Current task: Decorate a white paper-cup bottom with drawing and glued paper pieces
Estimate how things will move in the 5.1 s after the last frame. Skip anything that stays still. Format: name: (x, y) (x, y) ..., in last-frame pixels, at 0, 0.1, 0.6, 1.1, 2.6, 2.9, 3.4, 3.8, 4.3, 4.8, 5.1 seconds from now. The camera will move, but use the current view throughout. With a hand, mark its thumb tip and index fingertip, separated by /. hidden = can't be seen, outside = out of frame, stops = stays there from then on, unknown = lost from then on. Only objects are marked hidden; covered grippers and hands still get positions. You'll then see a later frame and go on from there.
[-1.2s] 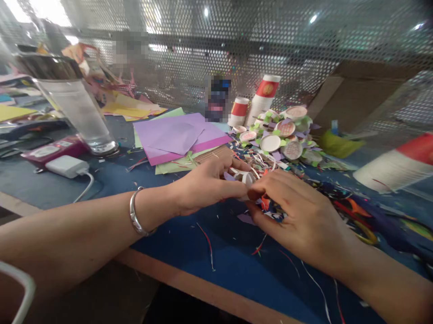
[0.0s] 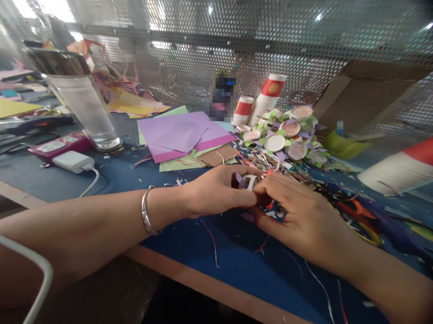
left hand: (257, 204)/(269, 177) (258, 204)/(269, 176) (255, 200)/(261, 159) (250, 184)/(248, 156) (256, 191)/(259, 164) (258, 188)/(257, 163) (257, 193)/(251, 154) (254, 190)/(256, 147) (258, 190)/(255, 149) (258, 196)/(251, 155) (258, 197)/(254, 157)
right hand: (256, 204)/(258, 209) (255, 205)/(258, 210) (257, 202)/(258, 207) (258, 192)/(257, 195) (259, 191)/(261, 198) (256, 196)/(258, 199) (262, 195)/(265, 201) (263, 199)/(266, 204) (263, 199)/(265, 203) (259, 200)/(263, 206) (260, 201)/(260, 207)

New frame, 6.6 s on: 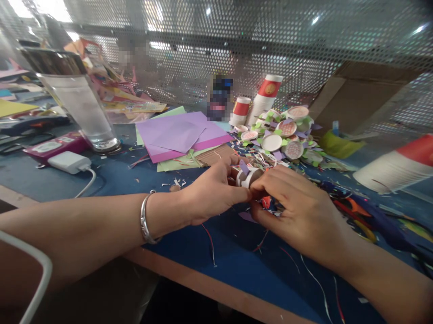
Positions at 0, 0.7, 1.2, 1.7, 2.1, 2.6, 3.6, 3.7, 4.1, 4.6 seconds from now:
white paper-cup bottom with purple strip: (249, 180) (249, 181) (247, 183) (245, 181) (246, 180) (245, 187) (257, 169) (257, 167) (257, 159) (258, 164)
left hand: (257, 197)/(253, 167) (251, 198)/(254, 159) (248, 190)/(252, 168) (249, 191)/(248, 165) (251, 190)/(250, 165) (257, 177)/(252, 169) (265, 172)/(265, 166) (264, 169)/(266, 164) (263, 167)/(258, 149) (268, 179)/(264, 156)
right hand: (253, 198)/(254, 203) (254, 196)/(258, 201) (259, 192)/(254, 192) (258, 194)/(254, 197) (256, 192)/(257, 197) (256, 196)/(257, 201) (279, 175)/(273, 170) (283, 170)/(280, 162) (271, 173)/(274, 159) (265, 178)/(271, 160)

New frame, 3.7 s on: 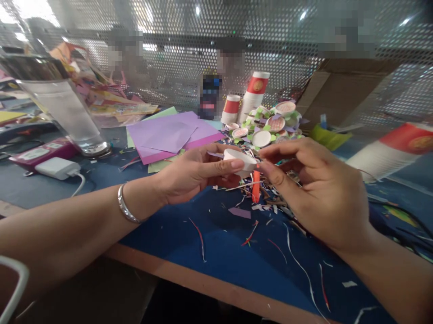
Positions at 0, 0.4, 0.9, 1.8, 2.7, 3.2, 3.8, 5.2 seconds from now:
white paper-cup bottom with purple strip: (240, 163) (239, 155) (240, 160) (237, 164) (236, 166) (237, 176) (231, 186) (236, 169)
left hand: (245, 165)/(248, 160) (244, 163)/(241, 145) (248, 173)/(247, 152) (246, 180)/(236, 159) (244, 190)/(229, 159) (249, 200)/(230, 166) (239, 191)/(225, 175) (246, 174)/(229, 170)
right hand: (264, 164)/(261, 157) (253, 168)/(256, 155) (246, 173)/(254, 156) (252, 169)/(252, 159) (252, 171)/(250, 159) (242, 178)/(249, 164) (238, 185)/(244, 166) (244, 177)/(240, 171)

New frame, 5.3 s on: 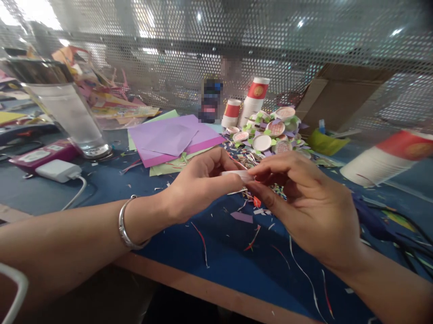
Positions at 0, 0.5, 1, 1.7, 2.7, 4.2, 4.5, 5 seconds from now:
white paper-cup bottom with purple strip: (237, 176) (238, 180) (240, 180) (244, 181) (244, 175) (238, 173) (232, 173) (229, 175)
left hand: (254, 179)/(234, 177) (255, 183)/(236, 177) (255, 183)/(237, 171) (268, 186)/(246, 175) (254, 162)/(246, 151) (254, 180)/(247, 160) (251, 184)/(247, 164) (247, 187)/(239, 166)
right hand: (248, 185)/(248, 175) (254, 186)/(253, 176) (260, 188)/(251, 181) (264, 187)/(256, 180) (258, 190)/(260, 171) (249, 189)/(255, 177) (248, 191)/(252, 180) (245, 189)/(249, 181)

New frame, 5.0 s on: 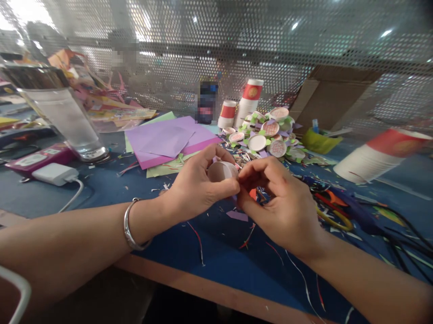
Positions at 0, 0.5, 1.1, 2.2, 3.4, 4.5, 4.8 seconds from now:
white paper-cup bottom with purple strip: (223, 175) (227, 176) (227, 191) (233, 190) (238, 187) (250, 179) (242, 157)
left hand: (240, 186)/(232, 166) (255, 180)/(237, 164) (248, 198)/(234, 184) (246, 194)/(245, 186) (247, 174)/(236, 174) (243, 171)/(242, 167) (233, 153)/(230, 152)
right hand: (238, 189)/(242, 181) (243, 186)/(245, 178) (246, 192)/(244, 187) (250, 190)/(249, 197) (252, 181)/(249, 175) (252, 168)/(250, 170) (244, 179)/(243, 179)

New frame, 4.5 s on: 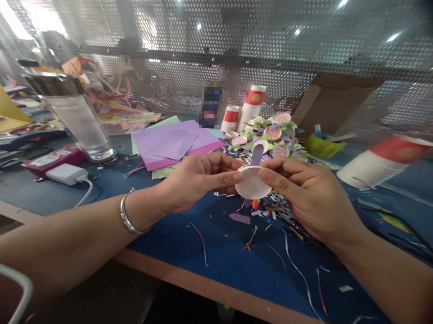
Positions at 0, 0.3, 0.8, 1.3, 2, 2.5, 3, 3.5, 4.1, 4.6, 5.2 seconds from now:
white paper-cup bottom with purple strip: (253, 182) (246, 161) (245, 160) (240, 160) (238, 175) (239, 203) (236, 210) (234, 213) stops
orange marker pen: (255, 202) (255, 202) (255, 202) (255, 202) (255, 202) (255, 202) (255, 202) (255, 202) (255, 202) (247, 177) (268, 136)
left hand: (246, 174)/(246, 171) (237, 157)/(234, 156) (236, 158)/(232, 156) (237, 158)/(230, 152) (242, 173)/(235, 165) (239, 204)/(237, 190) (242, 241)/(239, 197) (238, 236)/(238, 201) (237, 195)/(236, 184) (233, 235)/(239, 204) (231, 233)/(246, 189)
right hand: (255, 172)/(253, 174) (247, 182)/(246, 182) (244, 183)/(248, 185) (245, 180)/(248, 186) (248, 179)/(248, 177) (242, 194)/(241, 199) (247, 188)/(243, 195) (275, 166)/(277, 175) (264, 191)/(253, 193) (259, 188)/(254, 190) (276, 168)/(272, 161)

